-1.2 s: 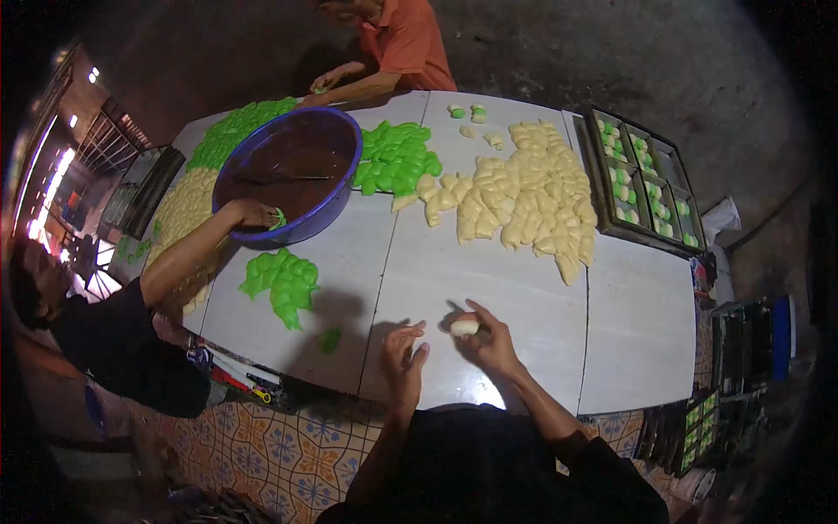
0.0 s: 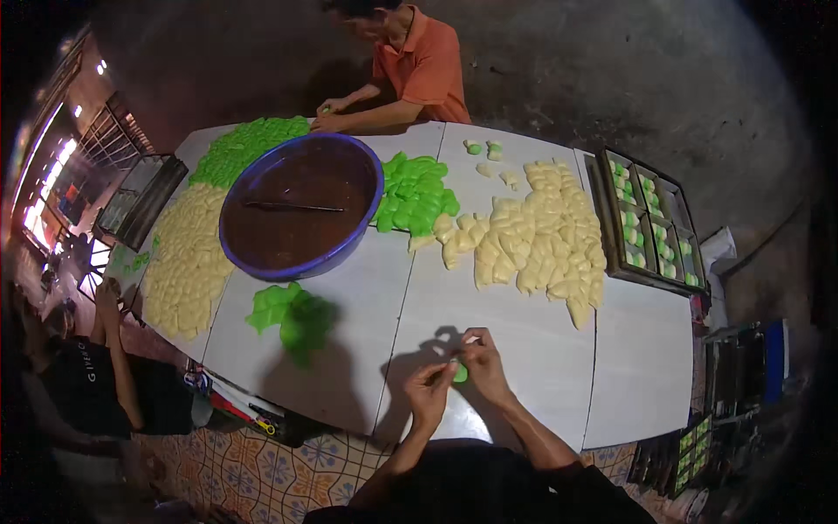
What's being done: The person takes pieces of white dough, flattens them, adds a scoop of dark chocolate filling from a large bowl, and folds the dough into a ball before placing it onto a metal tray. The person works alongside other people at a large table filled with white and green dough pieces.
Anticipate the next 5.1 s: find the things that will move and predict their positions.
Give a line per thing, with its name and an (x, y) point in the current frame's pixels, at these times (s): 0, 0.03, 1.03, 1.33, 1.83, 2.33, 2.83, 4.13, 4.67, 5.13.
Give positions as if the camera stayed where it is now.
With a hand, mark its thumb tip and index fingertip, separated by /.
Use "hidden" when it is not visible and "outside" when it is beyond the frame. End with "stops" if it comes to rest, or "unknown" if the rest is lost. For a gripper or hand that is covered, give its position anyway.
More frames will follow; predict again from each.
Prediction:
green dough piece: (458, 372) (462, 369) (358, 214) (449, 329) (482, 383) (488, 412) (474, 361) (495, 361) stops
white dough piece: hidden hidden hidden hidden hidden hidden hidden (520, 389) (478, 364) (335, 244)
left hand: (455, 368)/(452, 362) (456, 366)/(453, 361) (357, 193)/(346, 205) (430, 314)/(443, 309) (473, 377)/(474, 371) (480, 414)/(473, 385) (459, 354)/(459, 339) (514, 378)/(511, 350) (426, 355)/(456, 348) (331, 187)/(343, 226)
right hand: (466, 348)/(457, 340) (475, 343)/(461, 336) (457, 327)/(463, 292) (463, 332)/(454, 324) (484, 383)/(483, 366) (479, 414)/(470, 392) (482, 359)/(483, 332) (523, 387)/(526, 367) (461, 387)/(460, 338) (479, 340)/(488, 305)

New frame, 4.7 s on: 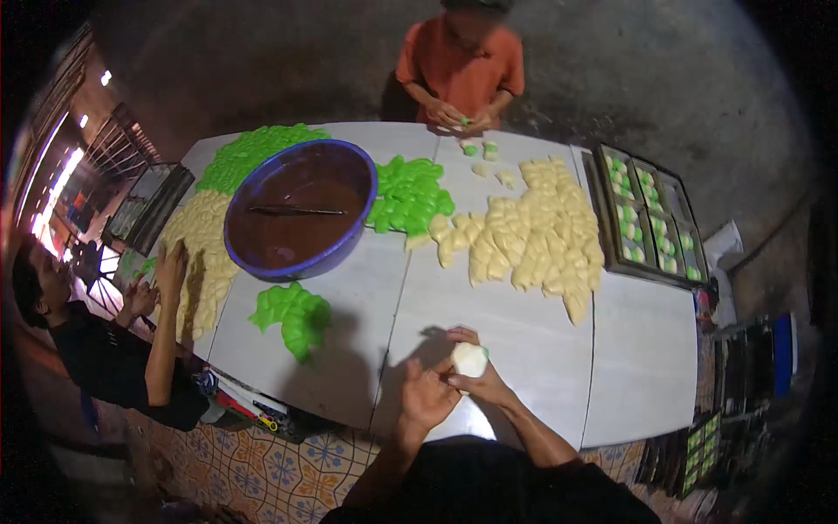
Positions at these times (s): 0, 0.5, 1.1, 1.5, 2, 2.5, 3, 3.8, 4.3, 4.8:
white dough piece: (480, 368) (480, 368) (480, 368) (480, 368) (480, 368) (480, 368) (471, 370) (719, 245) (679, 253) hidden
green dough piece: (486, 352) (486, 352) (486, 352) (486, 352) (486, 352) (486, 352) (480, 357) (728, 243) (684, 240) (680, 239)
white dough piece: (469, 359) (334, 245) (449, 333) (477, 371) (479, 353) (480, 338) (471, 345) (631, 275) (681, 245) hidden
left hand: (417, 349)/(449, 343) (329, 191)/(342, 228) (431, 323)/(443, 314) (468, 376)/(471, 359) (472, 394)/(468, 384) (445, 379)/(433, 359) (425, 379)/(424, 377) (452, 375)/(439, 374) (462, 366)/(451, 370) (465, 360)/(452, 360)
right hand: (451, 381)/(451, 333) (470, 336)/(482, 302) (453, 351)/(458, 332) (486, 360)/(484, 349) (480, 387)/(476, 380) (476, 346)/(471, 334) (462, 373)/(459, 343) (701, 241)/(718, 239) (675, 259)/(679, 251) (673, 246)/(676, 239)

